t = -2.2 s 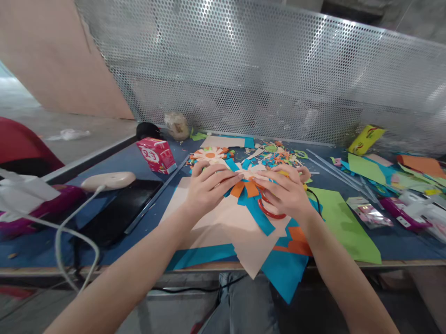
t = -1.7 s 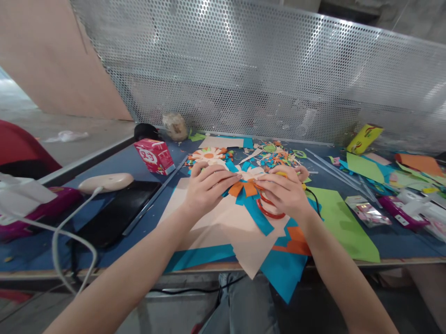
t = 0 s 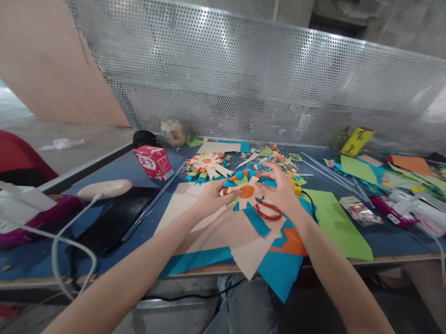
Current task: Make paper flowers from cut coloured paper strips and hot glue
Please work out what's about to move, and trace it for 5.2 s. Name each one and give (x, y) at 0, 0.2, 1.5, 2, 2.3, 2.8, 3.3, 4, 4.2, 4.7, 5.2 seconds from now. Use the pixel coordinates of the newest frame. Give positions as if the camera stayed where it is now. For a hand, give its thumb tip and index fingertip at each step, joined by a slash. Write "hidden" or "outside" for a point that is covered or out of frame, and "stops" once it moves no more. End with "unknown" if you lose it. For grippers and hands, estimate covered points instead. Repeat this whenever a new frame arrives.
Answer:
left hand: (242, 190)/(237, 192) (246, 193)/(242, 190) (249, 195)/(233, 194) (246, 190)/(239, 192) (232, 186)/(241, 183) (230, 185)/(241, 183) (232, 186)/(241, 184) (230, 187)/(242, 185) (234, 189)/(241, 184) (243, 188)/(238, 187) (239, 179)/(236, 180)
right hand: (257, 184)/(260, 165) (257, 184)/(261, 168) (261, 180)/(262, 170) (258, 183)/(261, 167) (260, 190)/(250, 184) (259, 192)/(248, 187) (261, 189)/(249, 176) (260, 188)/(248, 175) (259, 189)/(248, 174) (261, 181)/(263, 164) (263, 178)/(267, 165)

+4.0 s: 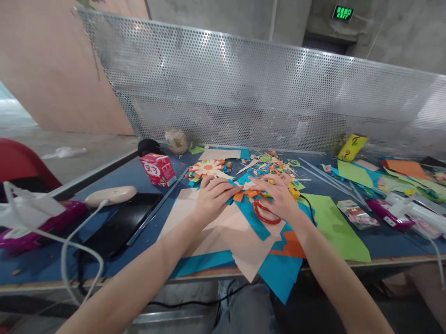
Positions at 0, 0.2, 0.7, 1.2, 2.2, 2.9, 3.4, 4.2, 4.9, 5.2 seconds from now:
layered paper flower with orange centre: (247, 190) (247, 190) (247, 193) (248, 190) (248, 192) (248, 196) (248, 185) (267, 166) (257, 167) (257, 168)
left hand: (231, 191)/(242, 189) (235, 193)/(241, 188) (243, 192)/(238, 192) (239, 184)/(236, 184) (240, 187)/(236, 188) (242, 190)/(239, 188) (232, 178)/(235, 174) (239, 187)/(235, 177) (241, 192)/(239, 181) (237, 184)/(241, 183)
right hand: (259, 192)/(248, 180) (259, 193)/(248, 179) (260, 185)/(262, 169) (262, 183)/(266, 170) (265, 178)/(268, 171) (259, 178)/(260, 175) (252, 187)/(257, 172) (271, 176)/(276, 171) (266, 181)/(271, 171) (268, 181)/(271, 170)

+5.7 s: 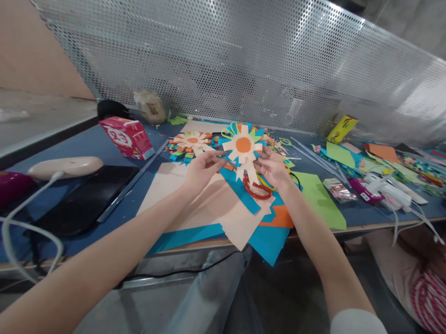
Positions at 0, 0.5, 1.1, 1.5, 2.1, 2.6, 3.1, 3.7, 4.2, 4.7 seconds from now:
layered paper flower with orange centre: (243, 146) (235, 150) (234, 150) (238, 152) (239, 152) (270, 138) (257, 144) (256, 140) (228, 146) (222, 140)
orange paper strip: (228, 166) (228, 166) (228, 166) (228, 166) (228, 166) (228, 166) (228, 174) (239, 172) (243, 158) (246, 164)
left hand: (228, 160)/(226, 154) (232, 162)/(227, 162) (230, 162)/(221, 165) (233, 163)/(221, 170) (235, 165)/(220, 172) (207, 152)/(209, 147) (228, 174)/(233, 165) (231, 168)/(230, 168) (236, 164)/(236, 161) (230, 158)/(232, 155)
right hand: (257, 159)/(259, 147) (254, 164)/(257, 149) (254, 158)/(258, 149) (256, 157)/(261, 147) (259, 150)/(253, 154) (276, 145)/(278, 142) (265, 150)/(267, 148) (264, 152)/(267, 149) (242, 164)/(246, 153) (242, 168)/(241, 165)

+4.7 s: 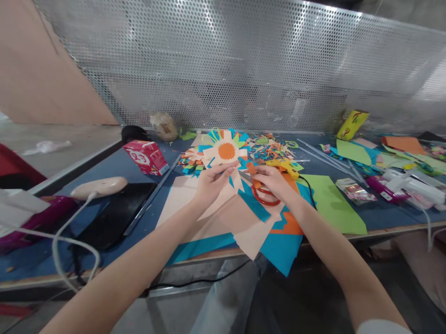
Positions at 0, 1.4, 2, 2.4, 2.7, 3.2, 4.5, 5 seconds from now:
layered paper flower with orange centre: (226, 151) (236, 155) (231, 164) (230, 161) (228, 160) (229, 158) (248, 158) (248, 158)
orange paper strip: (252, 172) (253, 177) (249, 179) (249, 178) (256, 182) (269, 154) (268, 166) (268, 165)
left hand: (235, 168)/(238, 164) (222, 166)/(219, 151) (240, 174)/(230, 162) (236, 172)/(229, 162) (234, 170)/(226, 155) (231, 168)/(226, 161) (241, 177)/(232, 162) (243, 177)/(230, 161)
right hand: (248, 176)/(247, 173) (250, 169)/(256, 178) (246, 179)/(252, 182) (245, 179)/(254, 183) (247, 177)/(248, 177) (265, 159)/(267, 160) (251, 168)/(258, 163) (251, 167)/(256, 162)

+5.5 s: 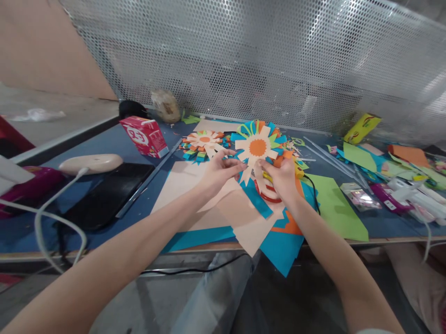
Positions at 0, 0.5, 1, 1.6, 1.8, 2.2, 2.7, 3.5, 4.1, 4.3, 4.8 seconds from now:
layered paper flower with orange centre: (258, 148) (260, 146) (254, 148) (245, 156) (239, 149) (226, 138) (225, 141) (243, 152) (240, 147) (242, 148) (243, 149)
orange paper strip: (279, 161) (285, 158) (279, 161) (273, 161) (275, 154) (253, 169) (240, 199) stops
left hand: (248, 166)/(236, 155) (244, 161)/(238, 155) (250, 171)/(236, 155) (242, 160)/(237, 155) (236, 155)/(229, 151) (222, 145)/(215, 144) (220, 144)/(216, 146) (239, 157)/(236, 152) (233, 151)/(231, 148) (236, 152)/(234, 149) (238, 153)/(235, 148)
right hand: (259, 159)/(262, 158) (262, 159)/(271, 152) (260, 160)/(270, 153) (260, 160)/(267, 160) (268, 154)/(270, 157) (250, 173)/(251, 178) (250, 172)/(247, 174) (254, 162)/(259, 165) (248, 150)/(253, 145) (251, 152)/(257, 148) (253, 147)/(259, 146)

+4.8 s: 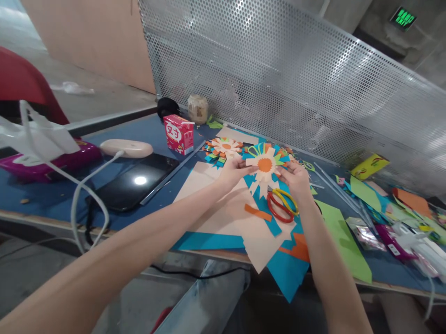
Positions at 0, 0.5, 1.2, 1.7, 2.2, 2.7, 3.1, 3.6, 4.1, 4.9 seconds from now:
layered paper flower with orange centre: (265, 165) (263, 165) (250, 159) (254, 170) (249, 186) (249, 190) stops
orange paper strip: (258, 212) (258, 212) (255, 211) (263, 193) (277, 175) (266, 182) (250, 168) (248, 172) (253, 175) (252, 174)
yellow hot glue gun: (306, 189) (306, 189) (306, 189) (306, 189) (306, 189) (306, 189) (295, 182) (304, 164) (287, 160) (286, 160)
left hand: (261, 168)/(258, 163) (260, 167)/(253, 165) (246, 160)/(239, 158) (251, 167)/(247, 157) (245, 178)/(245, 169) (261, 175)/(261, 177) (248, 166)/(247, 157) (249, 170)/(248, 168) (257, 173)/(253, 172) (256, 172)/(251, 171)
right hand: (275, 166)/(278, 165) (274, 170)/(277, 166) (256, 218)/(252, 208) (266, 193)/(263, 190) (276, 180)/(280, 171) (266, 182)/(270, 175) (290, 185)/(306, 186) (299, 172)/(313, 170) (285, 171)/(293, 164) (286, 171)/(291, 164)

